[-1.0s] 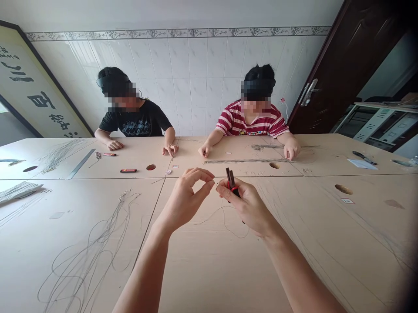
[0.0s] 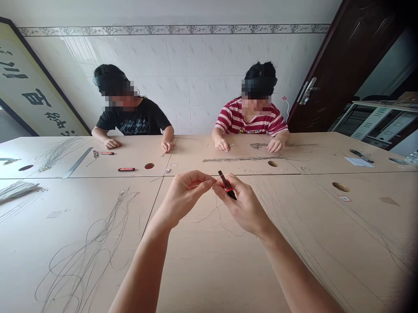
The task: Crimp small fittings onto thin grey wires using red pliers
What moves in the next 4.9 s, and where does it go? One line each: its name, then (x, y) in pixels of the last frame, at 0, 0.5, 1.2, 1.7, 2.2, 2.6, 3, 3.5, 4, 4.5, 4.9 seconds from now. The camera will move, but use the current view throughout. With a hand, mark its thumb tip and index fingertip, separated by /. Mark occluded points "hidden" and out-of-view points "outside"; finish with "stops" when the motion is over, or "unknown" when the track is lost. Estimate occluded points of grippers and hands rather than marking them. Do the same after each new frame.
red and black pliers: (228, 187) (227, 187) (232, 183) (230, 186) (232, 184) (232, 185) (233, 184) (235, 181) (232, 182) (234, 183) (229, 183)
right hand: (215, 184)/(221, 194) (215, 185)/(219, 192) (216, 184)/(219, 191) (216, 184)/(217, 188) (216, 183)/(221, 192) (216, 183)/(221, 191) (216, 183)/(223, 192) (219, 179)/(223, 189) (217, 181)/(218, 188) (218, 179)/(216, 183) (213, 185)/(219, 191)

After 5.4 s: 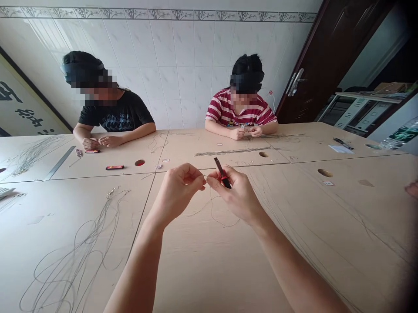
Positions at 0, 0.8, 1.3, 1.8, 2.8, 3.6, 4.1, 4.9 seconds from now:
thin grey wire with small fitting: (211, 200) (209, 199) (211, 198) (210, 199) (205, 199) (214, 202) (208, 200) (183, 167)
left hand: (203, 178)/(203, 182) (204, 183)/(205, 188) (209, 184)/(208, 187) (205, 182)/(207, 186) (202, 175)/(204, 180) (210, 183)/(220, 186) (205, 180)/(208, 165) (111, 138)/(115, 142)
right hand: (208, 178)/(211, 183) (207, 180)/(209, 186) (208, 178)/(213, 186) (208, 179)/(211, 187) (207, 180)/(201, 179) (213, 173)/(214, 179) (211, 175)/(212, 183) (213, 175)/(215, 184)

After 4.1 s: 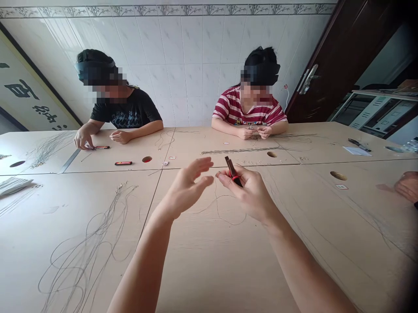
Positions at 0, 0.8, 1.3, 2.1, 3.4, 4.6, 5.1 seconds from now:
thin grey wire with small fitting: (216, 198) (193, 164) (192, 175) (222, 169) (213, 169) (219, 173) (220, 172)
left hand: (213, 178)/(216, 163) (125, 134)/(129, 137) (145, 136)/(173, 130) (222, 165)/(218, 180) (200, 149)/(214, 152) (218, 175)/(216, 182) (216, 168)/(214, 177)
right hand: (219, 174)/(220, 181) (221, 173)/(223, 182) (216, 183)/(221, 192) (227, 174)/(229, 181) (224, 179)/(225, 185) (226, 176)/(227, 184) (226, 177)/(231, 186)

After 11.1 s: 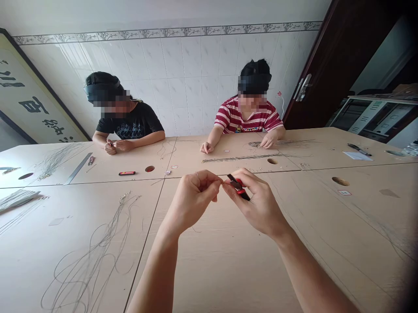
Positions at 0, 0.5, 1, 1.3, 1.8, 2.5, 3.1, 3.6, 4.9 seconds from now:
red and black pliers: (238, 188) (238, 188) (238, 186) (242, 185) (237, 192) (235, 211) (235, 211) (235, 212) (233, 215)
thin grey wire with small fitting: (222, 183) (222, 182) (220, 181) (212, 178) (205, 177) (206, 183) (209, 185) (210, 188) (204, 184)
left hand: (220, 181)/(222, 190) (220, 182)/(222, 186) (218, 180)/(218, 187) (210, 178)/(211, 183) (205, 177)/(204, 181) (202, 184)/(204, 189) (206, 187)/(207, 193) (208, 187)/(209, 195) (197, 169)/(203, 174)
right hand: (225, 185)/(226, 190) (225, 185)/(226, 190) (224, 186)/(223, 189) (237, 168)/(230, 177) (227, 202)/(224, 195) (234, 229)/(217, 225) (232, 228)/(219, 226) (231, 227)/(222, 227) (233, 229)/(227, 232)

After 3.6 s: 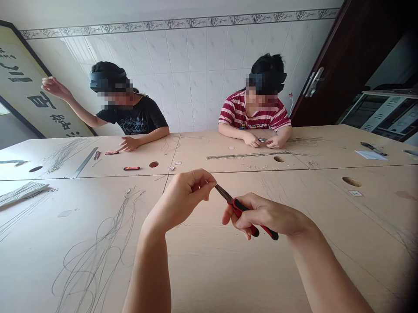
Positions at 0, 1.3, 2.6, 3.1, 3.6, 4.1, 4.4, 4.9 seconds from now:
red and black pliers: (242, 210) (240, 213) (249, 222) (248, 226) (252, 232) (269, 238) (265, 242) (271, 246)
thin grey wire with small fitting: (216, 184) (209, 181) (218, 202) (217, 205) (215, 205) (221, 210) (223, 211) (218, 216)
left hand: (213, 184)/(214, 192) (202, 165)/(208, 170) (219, 176)/(206, 176) (215, 180)/(201, 180) (203, 180)/(209, 181) (212, 208)/(210, 219) (206, 186)/(210, 195) (197, 188)/(202, 190)
right hand: (237, 225)/(227, 224) (239, 227)/(233, 230) (252, 237)/(252, 237) (252, 241)/(253, 240) (258, 250)/(255, 247) (285, 260)/(272, 253) (280, 265)/(269, 257) (289, 270)/(276, 261)

